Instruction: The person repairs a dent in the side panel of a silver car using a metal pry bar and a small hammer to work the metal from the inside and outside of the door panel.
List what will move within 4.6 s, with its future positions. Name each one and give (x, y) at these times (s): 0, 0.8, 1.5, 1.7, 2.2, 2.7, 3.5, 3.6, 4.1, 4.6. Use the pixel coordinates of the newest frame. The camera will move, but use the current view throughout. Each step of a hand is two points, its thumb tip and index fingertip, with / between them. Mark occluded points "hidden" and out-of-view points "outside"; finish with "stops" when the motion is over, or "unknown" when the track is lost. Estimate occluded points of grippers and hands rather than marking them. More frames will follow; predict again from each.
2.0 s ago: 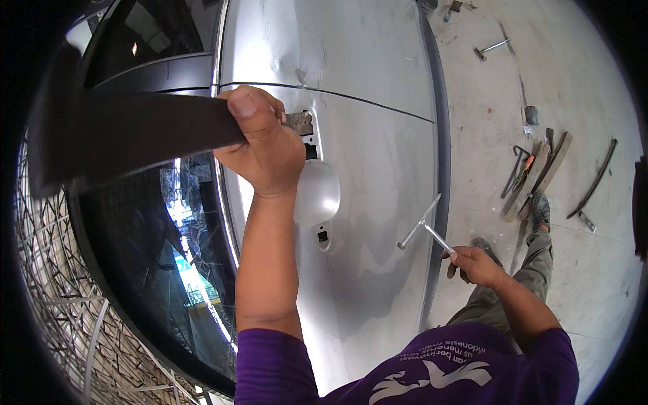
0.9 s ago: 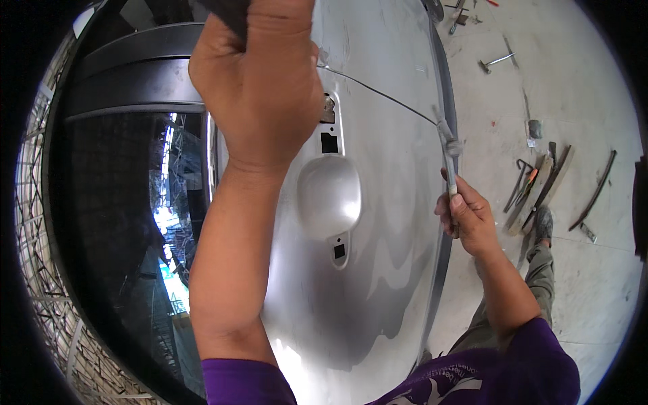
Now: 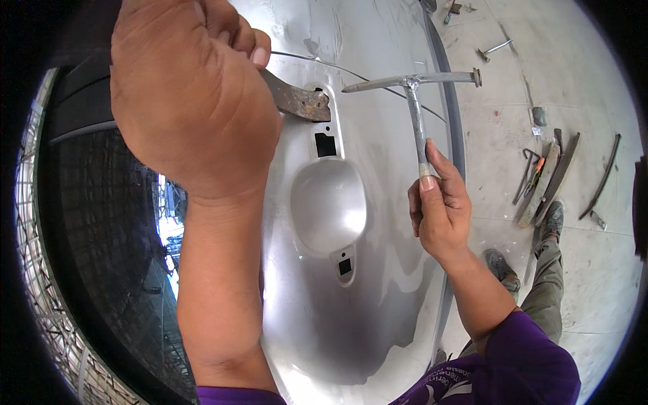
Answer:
flat dark metal pry bar: (278, 91) (277, 91) (273, 83) (270, 87) (269, 88) (298, 92) (304, 73) (298, 77) (294, 77) (299, 77)
small silver T-shaped pick hammer: (418, 124) (409, 124) (418, 118) (411, 120) (394, 121) (418, 125) (390, 120) (419, 118) (423, 119) (425, 121)
left hand: (146, 16)/(202, 31) (132, 46)/(187, 47) outside/(201, 35) (131, 11)/(190, 43) (137, 13)/(193, 46) (175, 23)/(226, 60) outside/(234, 52) outside/(222, 57) outside/(216, 60) outside/(221, 57)
right hand: (428, 181)/(425, 144) (421, 182)/(417, 146) (422, 182)/(422, 146) (422, 184)/(421, 147) (415, 182)/(410, 147) (425, 185)/(424, 149) (414, 183)/(405, 155) (420, 182)/(416, 153) (428, 182)/(433, 146) (417, 184)/(416, 148)

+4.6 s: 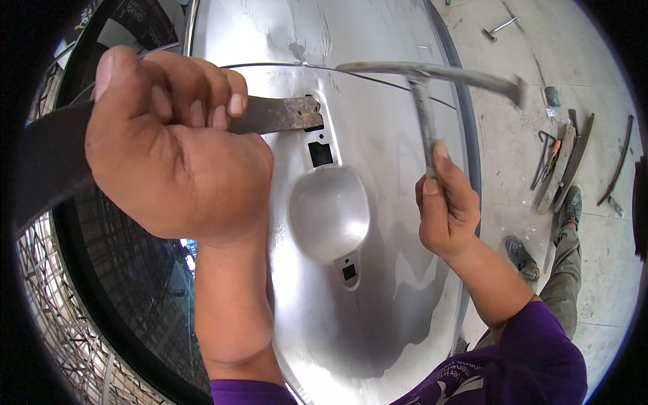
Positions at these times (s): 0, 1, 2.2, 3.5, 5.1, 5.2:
flat dark metal pry bar: (253, 114) (255, 106) (260, 107) (256, 106) (265, 105) (262, 108)
small silver T-shaped pick hammer: (425, 116) (419, 117) (380, 118) (396, 116) (377, 121) (390, 114)
left hand: (114, 75)/(174, 114) (111, 68)/(168, 110) (117, 76)/(179, 115) (125, 65)/(175, 111) (130, 70)/(177, 115) (132, 71)/(175, 117)
right hand: (421, 183)/(416, 147) (427, 181)/(423, 146) (418, 183)/(400, 148) (419, 182)/(404, 144) (427, 184)/(415, 147) (426, 183)/(413, 145)

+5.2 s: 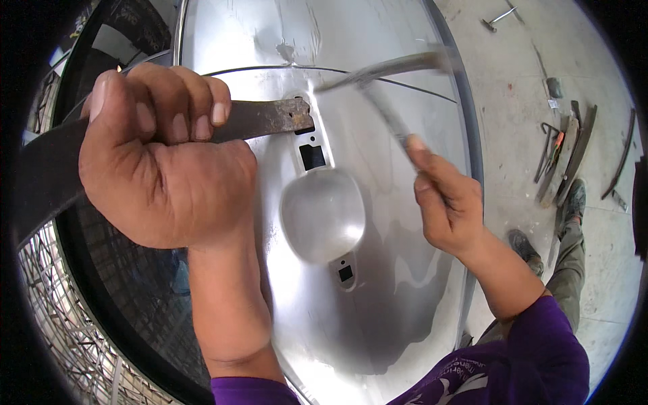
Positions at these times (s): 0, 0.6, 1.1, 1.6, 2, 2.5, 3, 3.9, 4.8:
flat dark metal pry bar: (238, 119) (238, 119) (229, 119) (144, 31) (141, 9) hidden (615, 251) hidden hidden
small silver T-shaped pick hammer: (385, 111) (381, 122) (380, 112) (497, 187) (529, 223) (578, 256) (608, 252) (599, 183) hidden
left hand: (105, 98)/(153, 136) (109, 95)/(157, 131) (105, 82)/(158, 123) outside/(232, 55) outside/(206, 33) unknown
right hand: (423, 182)/(408, 143) (422, 192)/(403, 157) (424, 177)/(410, 140) (515, 231)/(508, 207) (539, 257)/(534, 235) (573, 282)/(574, 292) (606, 267)/(598, 271) (603, 214)/(601, 214) unknown

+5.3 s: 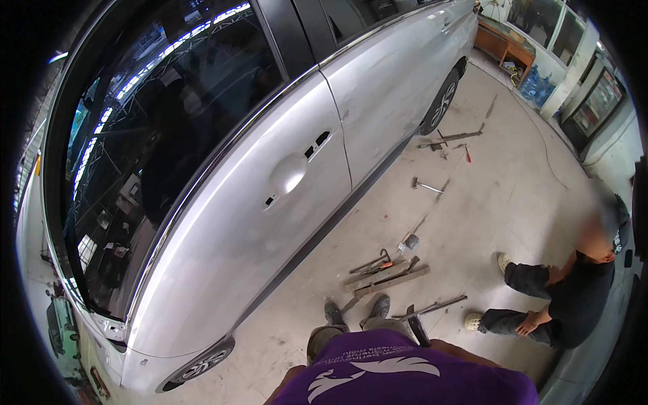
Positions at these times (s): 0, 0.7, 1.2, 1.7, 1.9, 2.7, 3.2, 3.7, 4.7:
flat dark metal pry bar: (417, 328) (425, 336) (428, 281) (412, 271) (409, 272) (414, 268) hidden hidden hidden
small silver T-shaped pick hammer: hidden hidden (425, 262) (408, 263) (403, 264) (411, 266) (400, 227) (367, 160) (327, 150)
left hand: (318, 362)/(315, 360) (313, 362)/(312, 362) (228, 268)/(224, 258) (230, 244)/(211, 241) (233, 223)/(206, 215) (228, 212)/(206, 191) (206, 219)/(178, 211) (209, 220)/(179, 211) unknown
right hand: (421, 358)/(422, 357) (422, 349)/(423, 348) (424, 271)/(426, 280) (413, 278)/(416, 279) (408, 280)/(412, 282) (411, 280)/(413, 283) (401, 238)/(398, 233) (367, 190)/(369, 174) (334, 173)/(335, 160)

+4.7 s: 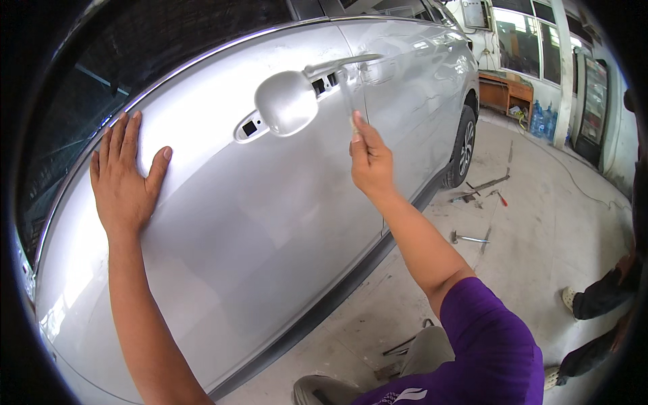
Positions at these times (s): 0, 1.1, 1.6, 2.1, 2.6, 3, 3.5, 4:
small silver T-shaped pick hammer: (347, 93) (376, 79) (432, 235) (429, 294) (403, 341) (394, 356) (441, 320) (444, 327)
right hand: (360, 135)/(359, 113) (381, 115)/(382, 97) (432, 258)/(426, 257) (433, 315)/(426, 313) (408, 359)/(397, 358) (398, 369)/(384, 374) (436, 336)/(433, 334) (440, 339)/(442, 343)

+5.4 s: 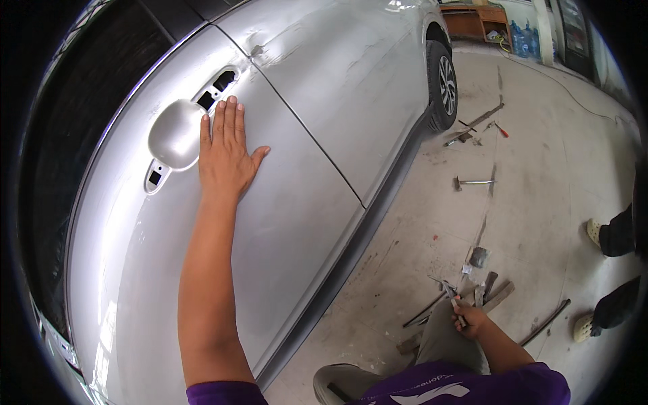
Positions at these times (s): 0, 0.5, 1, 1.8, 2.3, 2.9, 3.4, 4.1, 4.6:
flat dark metal pry bar: (479, 297) (479, 297) (479, 297) (478, 331) (489, 338) (490, 339) (416, 223) (310, 149) (305, 136)
small silver T-shaped pick hammer: (451, 295) (502, 291) (520, 319) (508, 339) (508, 339) (508, 339) hidden hidden hidden
left hand: (265, 145)/(239, 104) (236, 162)/(227, 120) unknown
right hand: (455, 307)/(454, 308) (498, 305)/(496, 303) (496, 342)/(497, 340) (469, 355)/(477, 349) (487, 353)/(488, 350) (493, 344)/(494, 341) (427, 246)/(428, 221) (289, 193)/(292, 171) (279, 195)/(279, 171)

